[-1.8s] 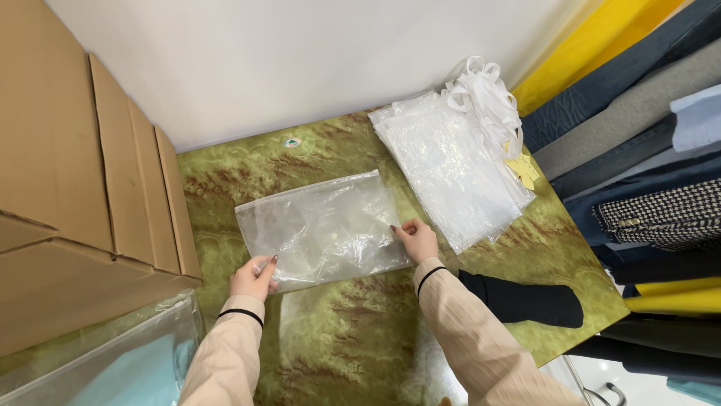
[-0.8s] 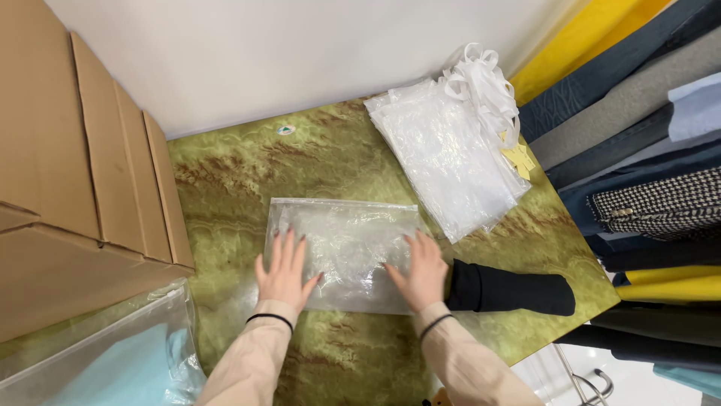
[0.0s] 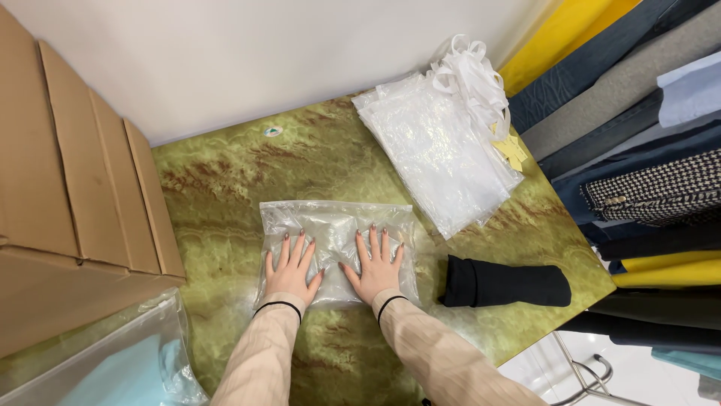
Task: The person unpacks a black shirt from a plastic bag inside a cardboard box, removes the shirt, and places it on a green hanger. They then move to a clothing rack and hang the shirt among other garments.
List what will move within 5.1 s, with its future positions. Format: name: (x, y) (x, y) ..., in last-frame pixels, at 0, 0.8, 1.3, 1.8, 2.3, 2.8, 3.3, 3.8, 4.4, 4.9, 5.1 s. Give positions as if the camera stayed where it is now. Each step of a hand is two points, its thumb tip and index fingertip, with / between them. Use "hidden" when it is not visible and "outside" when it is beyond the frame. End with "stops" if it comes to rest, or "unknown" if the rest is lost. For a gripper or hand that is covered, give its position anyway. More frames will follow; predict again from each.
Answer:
clear plastic zip bag: (337, 253) (333, 254) (336, 260) (354, 235) (461, 94) (442, 146) stops
black printed shirt: (505, 283) (505, 283) (505, 283) (505, 283) (505, 283) (505, 283) (498, 293) (362, 288) (361, 271) (350, 273) (348, 282)
left hand: (322, 272)/(313, 244) (272, 285)/(248, 275) (264, 285)/(255, 277) (281, 286)/(259, 273) (293, 295)/(273, 275) (293, 297)/(275, 276) (294, 297)/(276, 275) (293, 326)/(276, 302) (295, 329)/(279, 303) (296, 326)/(281, 302) (295, 323)/(279, 301)
right hand: (342, 266)/(357, 234) (395, 247)/(419, 236) (399, 251)/(406, 252) (411, 232)/(401, 222) (488, 161)/(486, 158) (463, 222)/(483, 201) (470, 306)/(470, 262) (362, 274)/(386, 248) (367, 288)/(394, 270) (352, 334)/(352, 312) (357, 299)/(368, 266)

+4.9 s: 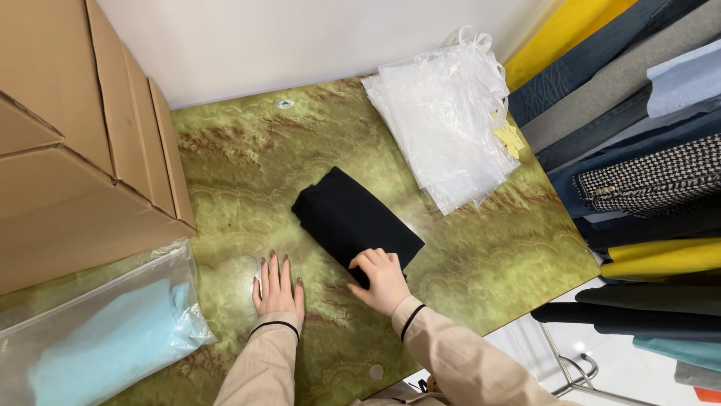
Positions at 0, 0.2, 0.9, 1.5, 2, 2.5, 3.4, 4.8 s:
black printed shirt: (356, 223) (354, 229) (339, 244) (334, 251) (307, 262) (339, 273) (358, 266) (338, 230)
left hand: (299, 282)/(286, 260) (298, 280)/(285, 259) (339, 250)/(303, 226) (334, 266)/(288, 227) (308, 293)/(255, 264) (265, 300)/(237, 267) (259, 220)/(250, 192) (290, 233)/(269, 211)
right hand: (352, 290)/(353, 269) (359, 257)/(371, 228) (344, 271)/(342, 249) (365, 258)/(358, 238) (373, 256)/(371, 236) (422, 274)/(423, 256) (392, 266)/(401, 242) (351, 234)/(342, 215)

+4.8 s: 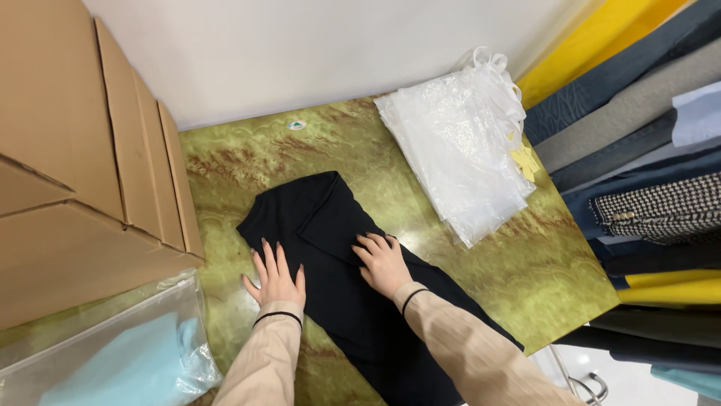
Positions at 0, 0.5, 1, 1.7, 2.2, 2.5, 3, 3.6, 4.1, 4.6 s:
black printed shirt: (360, 288) (373, 276) (375, 274) (376, 277) (389, 265) (397, 250) (403, 250) (383, 251) (381, 250) (396, 247)
left hand: (300, 268)/(279, 245) (339, 217)/(325, 210) (355, 211)/(350, 223) (310, 221)/(302, 226) (201, 279)/(194, 303) (181, 294)/(175, 320) (261, 246)/(236, 246) (323, 180)/(304, 172) (323, 181)/(316, 184) (338, 197)/(323, 198)
right hand: (363, 268)/(355, 249) (395, 210)/(395, 211) (382, 221)/(376, 224) (428, 191)/(422, 193) (504, 150)/(500, 171) (556, 136)/(542, 156) (503, 148)/(515, 133) (372, 166)/(372, 151) (378, 168)/(380, 161) (400, 159)/(398, 157)

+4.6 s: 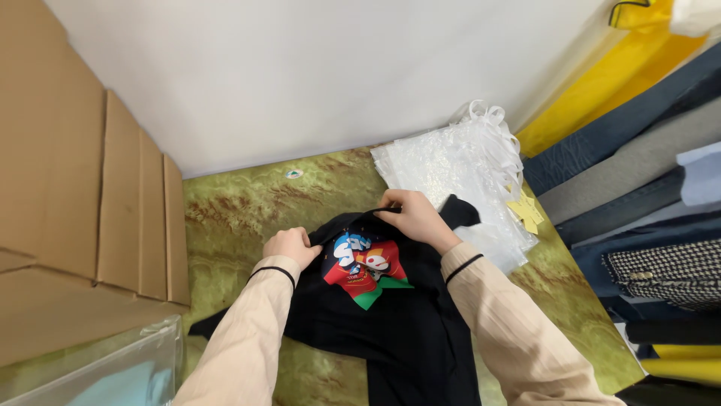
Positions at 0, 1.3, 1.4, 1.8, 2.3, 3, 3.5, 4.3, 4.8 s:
black printed shirt: (375, 304) outside outside outside outside outside outside outside outside
left hand: (321, 248)/(308, 249) outside outside outside outside outside outside outside outside
right hand: (379, 215)/(378, 212) outside outside outside outside outside outside unknown

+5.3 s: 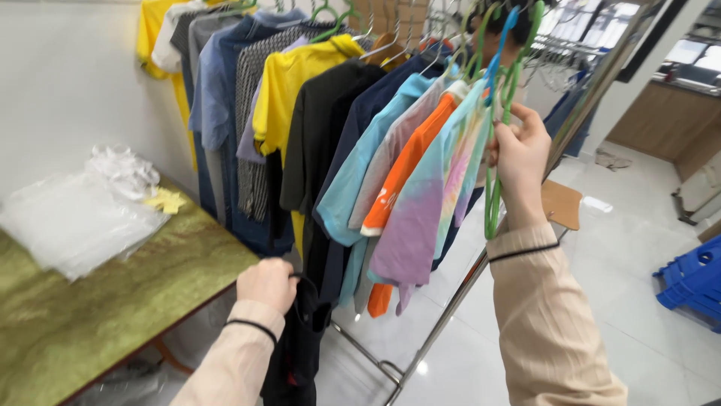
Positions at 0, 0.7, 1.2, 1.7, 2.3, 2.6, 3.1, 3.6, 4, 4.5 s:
black printed shirt: (297, 344) (271, 404) outside outside outside outside outside outside outside outside
green plastic hanger: (504, 124) (458, 301) outside outside outside outside outside outside outside outside
left hand: (293, 278)/(291, 279) (248, 335)/(248, 333) outside outside outside outside outside outside outside outside
right hand: (498, 126)/(505, 107) (449, 299)/(455, 284) outside outside outside outside outside outside outside (259, 342)/(248, 344)

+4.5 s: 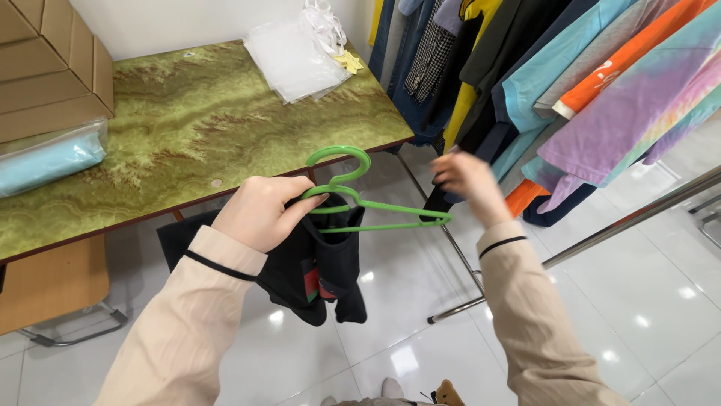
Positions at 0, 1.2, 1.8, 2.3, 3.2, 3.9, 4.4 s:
black printed shirt: (306, 262) (264, 265) (270, 277) (275, 285) (293, 273) (313, 265) (324, 263)
green plastic hanger: (330, 209) (259, 221) (267, 232) (270, 235) (246, 242) (294, 228) (310, 229)
left hand: (322, 198)/(317, 200) (245, 216)/(246, 218) (260, 223)/(263, 224) (259, 226)/(263, 229) (227, 240)/(230, 240) (279, 225)/(282, 225) (300, 228)/(302, 232)
right hand: (448, 159)/(434, 162) (401, 213)/(402, 218) (302, 237)/(284, 211) (329, 256)/(322, 250) (383, 212)/(386, 218) (356, 220)/(365, 236) (354, 228)/(360, 230)

